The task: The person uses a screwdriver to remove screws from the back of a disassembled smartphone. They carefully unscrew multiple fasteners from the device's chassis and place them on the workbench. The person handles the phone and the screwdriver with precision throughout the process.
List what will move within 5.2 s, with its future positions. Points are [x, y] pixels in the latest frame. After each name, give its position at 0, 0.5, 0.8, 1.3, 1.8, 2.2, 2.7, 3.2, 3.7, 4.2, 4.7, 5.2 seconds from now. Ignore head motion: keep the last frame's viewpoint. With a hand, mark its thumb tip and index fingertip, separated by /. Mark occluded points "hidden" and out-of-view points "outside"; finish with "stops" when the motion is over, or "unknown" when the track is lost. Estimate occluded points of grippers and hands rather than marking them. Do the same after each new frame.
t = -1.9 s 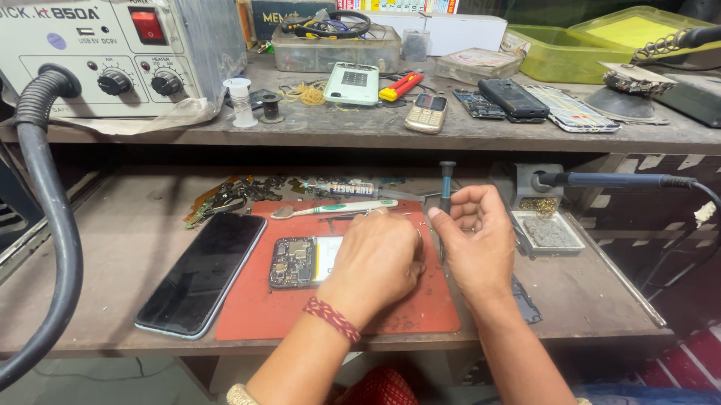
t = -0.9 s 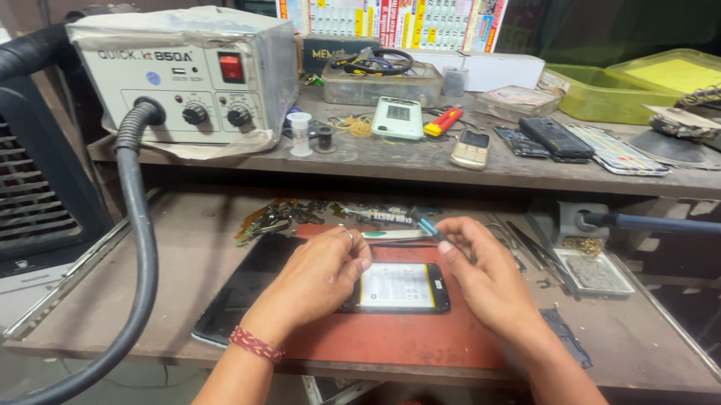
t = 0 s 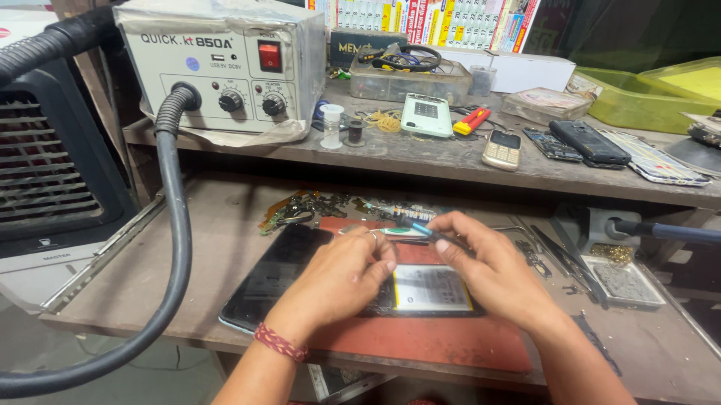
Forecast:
blue and black precision screwdriver: [436, 236] [416, 242] [412, 240] [416, 239] [427, 254] [439, 277] [470, 245] [467, 235] [484, 248] [482, 259] [424, 235] [374, 240]
left hand: [389, 266]/[385, 265] [386, 270]/[382, 270] [377, 267]/[372, 266] [377, 265]/[370, 268] [378, 266]/[372, 267] [382, 266]/[374, 269] [389, 261]/[379, 266] [387, 253]/[379, 255] [397, 251]/[385, 254] [408, 267]/[407, 270] [373, 261]/[367, 259] [356, 255]/[341, 256]
right hand: [439, 246]/[435, 236] [416, 251]/[410, 239] [416, 249]/[409, 236] [420, 251]/[416, 236] [412, 265]/[412, 242] [422, 298]/[417, 267] [443, 255]/[443, 239] [458, 250]/[454, 239] [472, 262]/[472, 241] [476, 277]/[470, 251] [417, 252]/[410, 233] [365, 258]/[361, 242]

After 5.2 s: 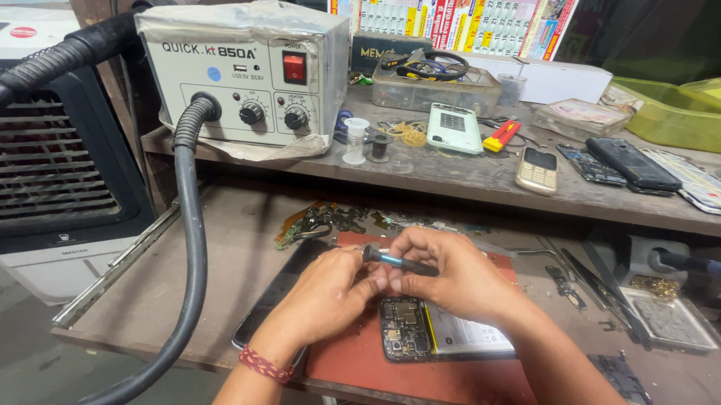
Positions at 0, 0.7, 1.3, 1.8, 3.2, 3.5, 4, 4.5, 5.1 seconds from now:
blue and black precision screwdriver: [403, 264] [405, 258] [408, 258] [413, 257] [418, 260] [415, 261] [418, 263] [420, 245] [413, 246]
left hand: [384, 280]/[367, 278] [376, 295]/[372, 297] [372, 291]/[368, 293] [369, 291]/[369, 294] [377, 295]/[378, 296] [374, 290]/[374, 296] [373, 294]/[380, 295] [370, 295]/[375, 296] [374, 307]/[380, 295]
right hand: [394, 284]/[390, 266] [398, 276]/[397, 262] [401, 276]/[398, 262] [406, 276]/[402, 261] [407, 276]/[408, 267] [406, 278]/[407, 265] [407, 280]/[407, 267] [412, 256]/[410, 257] [403, 250]/[406, 239]

